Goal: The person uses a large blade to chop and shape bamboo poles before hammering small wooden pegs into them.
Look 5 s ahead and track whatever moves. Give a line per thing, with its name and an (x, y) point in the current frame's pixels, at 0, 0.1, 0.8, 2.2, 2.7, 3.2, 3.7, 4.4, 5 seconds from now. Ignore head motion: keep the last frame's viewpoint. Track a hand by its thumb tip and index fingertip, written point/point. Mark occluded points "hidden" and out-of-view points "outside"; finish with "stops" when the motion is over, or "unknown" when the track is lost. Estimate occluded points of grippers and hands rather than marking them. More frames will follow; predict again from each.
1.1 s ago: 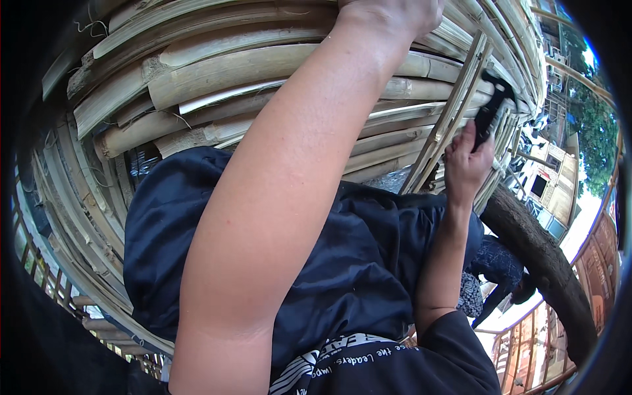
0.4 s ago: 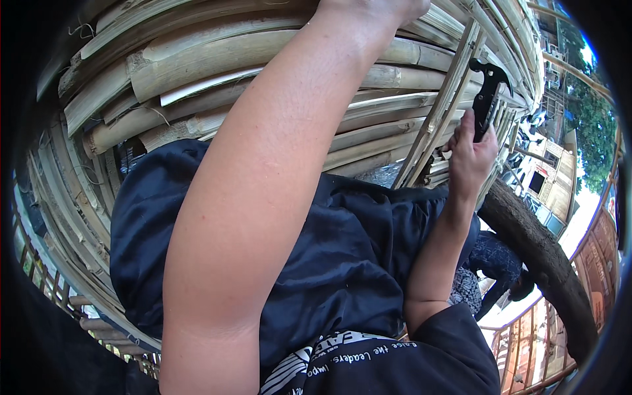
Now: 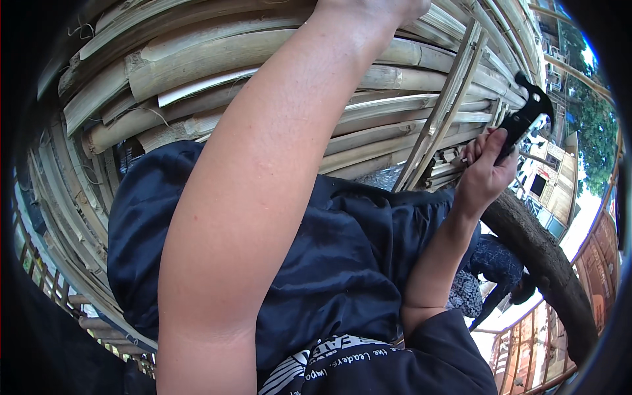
black multi-tool claw hammer: (520, 122) (540, 177) (520, 149) (533, 139) (460, 101) (549, 209) (504, 112) (530, 184) (516, 164)
right hand: (501, 128)/(487, 135) (529, 153)/(510, 149) (495, 122)/(485, 132) (519, 143)/(499, 150) (433, 110)/(437, 122) (541, 167)/(524, 154) (481, 112)/(474, 132) (508, 134)/(491, 144) (509, 146)/(484, 144)

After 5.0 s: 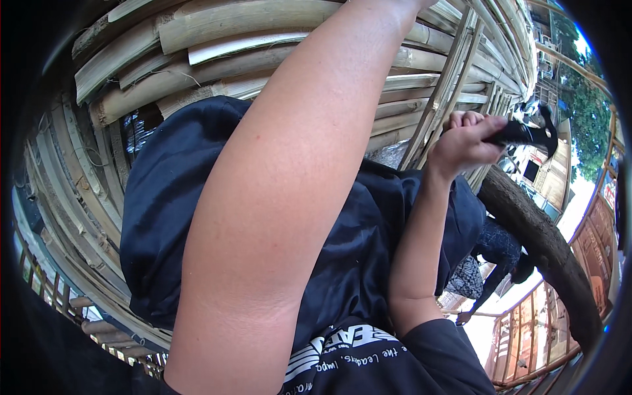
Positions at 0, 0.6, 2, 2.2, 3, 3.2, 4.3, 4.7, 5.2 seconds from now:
black multi-tool claw hammer: (512, 133) (513, 122) (539, 152) (501, 78) (565, 77) (522, 56) (487, 34) (544, 63) (491, 124)
right hand: (505, 117)/(482, 117) (494, 100)/(472, 107) (531, 117)/(510, 124) (487, 89)/(484, 108) (547, 68)/(539, 68) (507, 62)/(505, 56) (482, 43)/(487, 39) (528, 64)/(523, 60) (481, 132)/(478, 131)

